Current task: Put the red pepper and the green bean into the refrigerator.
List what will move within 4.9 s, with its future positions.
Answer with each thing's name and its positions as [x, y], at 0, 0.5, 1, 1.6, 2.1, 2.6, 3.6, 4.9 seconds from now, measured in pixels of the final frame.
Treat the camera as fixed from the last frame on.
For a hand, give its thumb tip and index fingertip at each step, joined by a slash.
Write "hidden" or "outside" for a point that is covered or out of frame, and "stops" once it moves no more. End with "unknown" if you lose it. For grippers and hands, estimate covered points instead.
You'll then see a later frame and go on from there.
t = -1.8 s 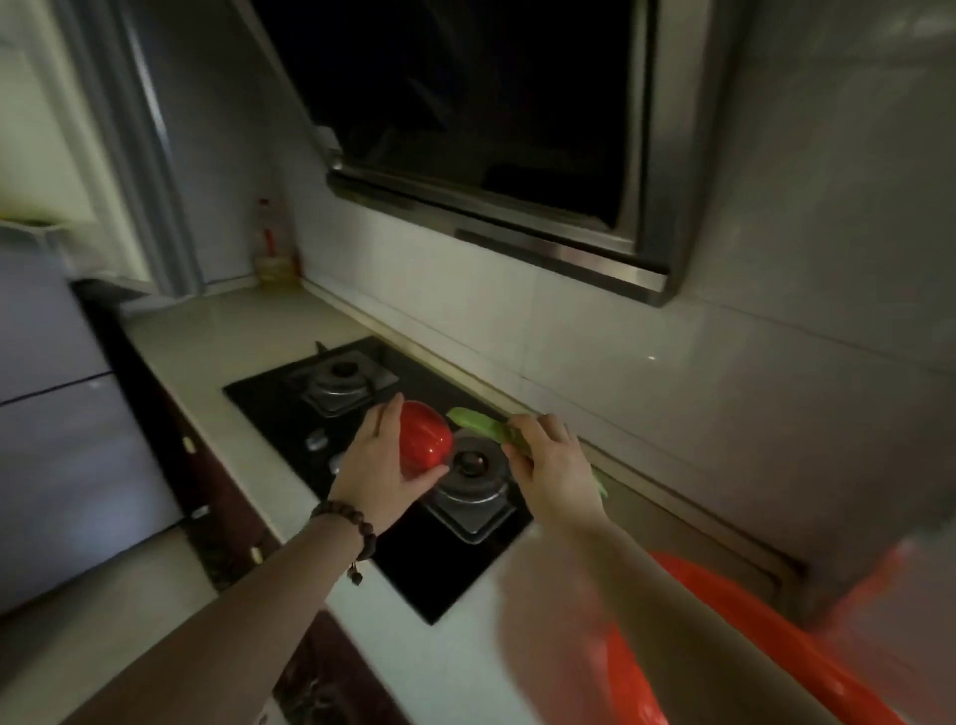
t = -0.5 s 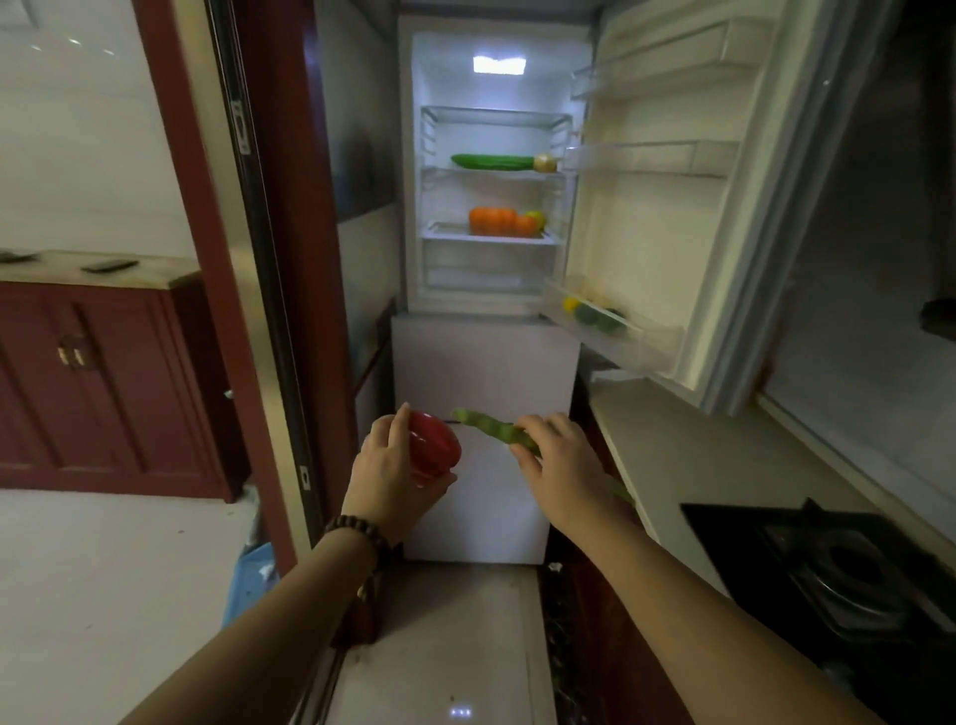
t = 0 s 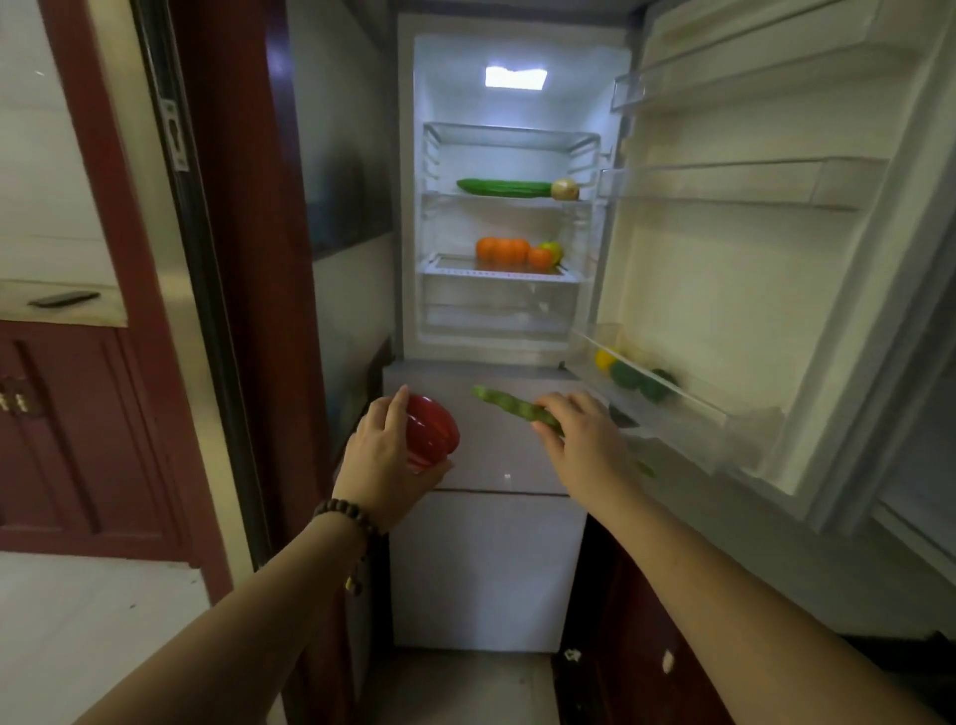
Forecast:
red bell pepper: [427, 431] [470, 274] [462, 200] [464, 177] [462, 179] [465, 181] [464, 172] [454, 176]
long green bean: [547, 419] [544, 272] [516, 198] [500, 177] [498, 184] [496, 192] stops
left hand: [453, 461]/[405, 386] [484, 296]/[454, 244] [474, 219]/[450, 176] [478, 191]/[454, 157] [478, 198]/[453, 160] [478, 203]/[460, 162] [472, 181]/[458, 157] [480, 197]/[470, 174]
right hand: [534, 422]/[539, 412] [535, 272]/[537, 264] [519, 201]/[515, 188] [496, 171]/[491, 170] [490, 191]/[482, 191] [487, 184]/[486, 172] [498, 192]/[498, 191] [504, 201]/[509, 193]

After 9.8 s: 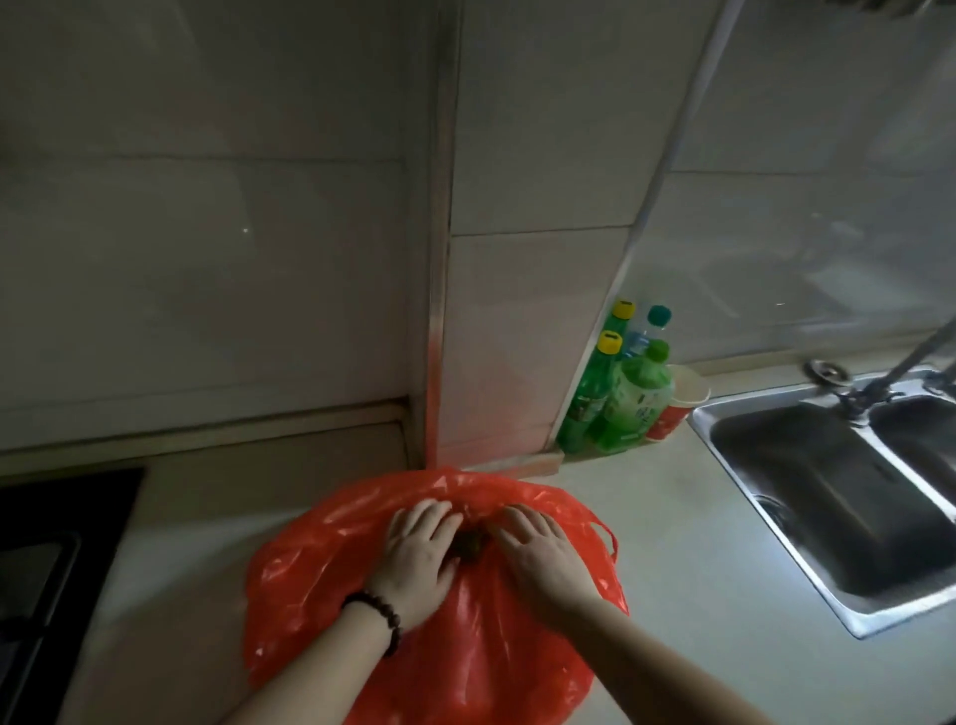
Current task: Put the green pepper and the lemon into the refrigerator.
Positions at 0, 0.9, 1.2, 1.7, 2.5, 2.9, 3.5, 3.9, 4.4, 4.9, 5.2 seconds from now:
green bell pepper: [465, 543] [490, 546] [488, 538] [436, 545] hidden hidden hidden hidden hidden hidden hidden
yellow lemon: hidden hidden [524, 543] [510, 517] outside hidden hidden hidden hidden hidden hidden
left hand: [453, 565]/[457, 527] [506, 589]/[494, 505] [493, 563]/[485, 493] [474, 563]/[423, 500] unknown
right hand: [498, 560]/[485, 524] [520, 575]/[503, 520] [522, 551]/[501, 499] [507, 538]/[496, 479] outside unknown

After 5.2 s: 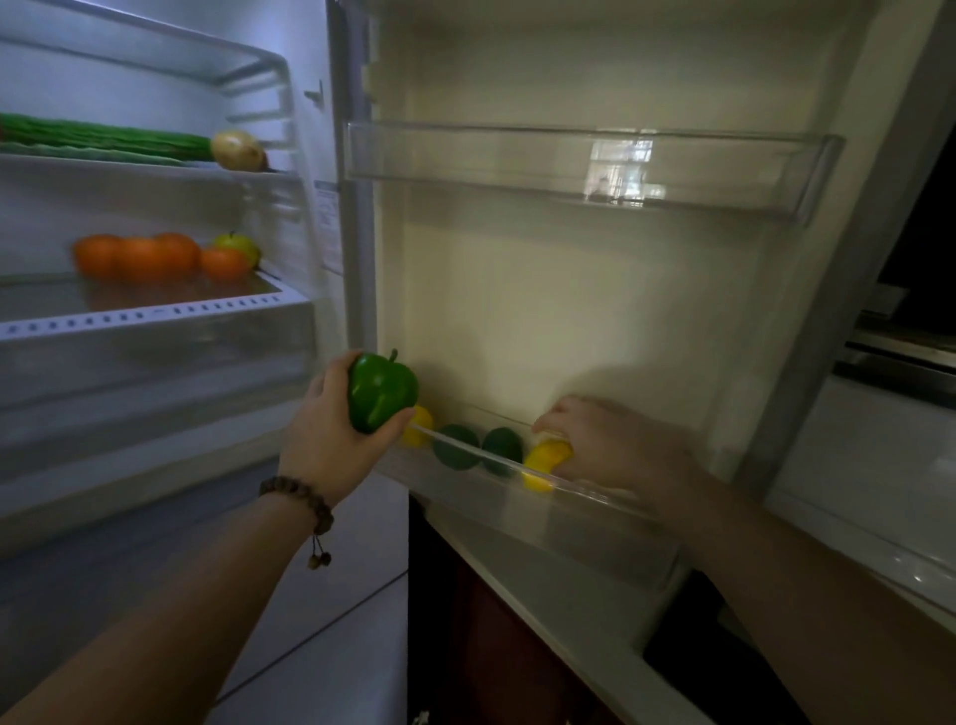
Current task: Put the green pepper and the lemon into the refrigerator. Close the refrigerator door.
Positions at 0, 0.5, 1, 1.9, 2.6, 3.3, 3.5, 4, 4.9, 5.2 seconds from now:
green bell pepper: [381, 392] [310, 356] [44, 287] outside outside stops
yellow lemon: [545, 465] [588, 511] stops
upper refrigerator door: [597, 262] [597, 262] [597, 262] [597, 262] [597, 262] [597, 262] [597, 262] [597, 262] [597, 262] [607, 244]
left hand: [414, 412]/[364, 348] [349, 373]/[290, 317] [106, 309]/[5, 244] outside outside [6, 135]/outside outside [30, 359]/outside [536, 546]/[460, 477] [573, 597]/[491, 532]
right hand: [546, 473]/[528, 433] [420, 403]/[411, 355] [197, 334]/[185, 286] [104, 172]/[132, 162] [120, 181]/[131, 160] [131, 186]/[133, 145] [135, 203]/[139, 152] [170, 344]/[191, 281] [658, 521]/[635, 455] [655, 580]/[645, 503]

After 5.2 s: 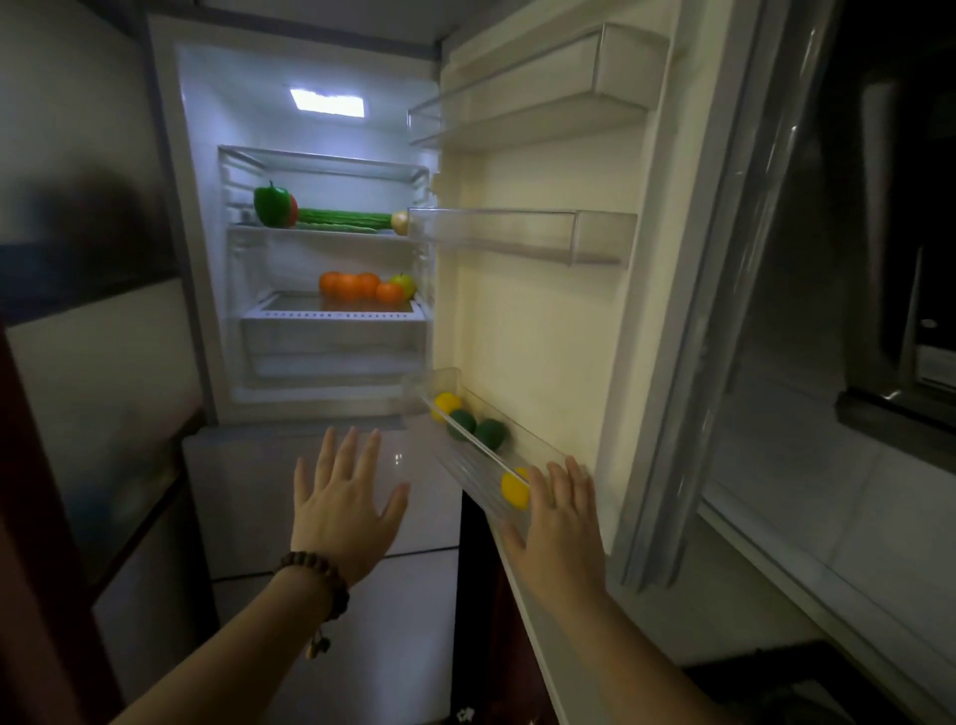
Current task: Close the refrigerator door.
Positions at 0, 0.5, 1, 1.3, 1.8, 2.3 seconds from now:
upper refrigerator door: [568, 284] [526, 294] [383, 277] [376, 250] [361, 270] [357, 282]
left hand: [403, 474]/[372, 423] [287, 519]/[246, 452] [164, 498]/[110, 427] [140, 496]/[83, 427] [139, 433]/[102, 381] [150, 427]/[118, 386]
right hand: [507, 523]/[531, 475] [397, 561]/[421, 484] [304, 493]/[280, 424] [213, 507]/[183, 428] [150, 419]/[123, 384] [186, 375]/[159, 348]

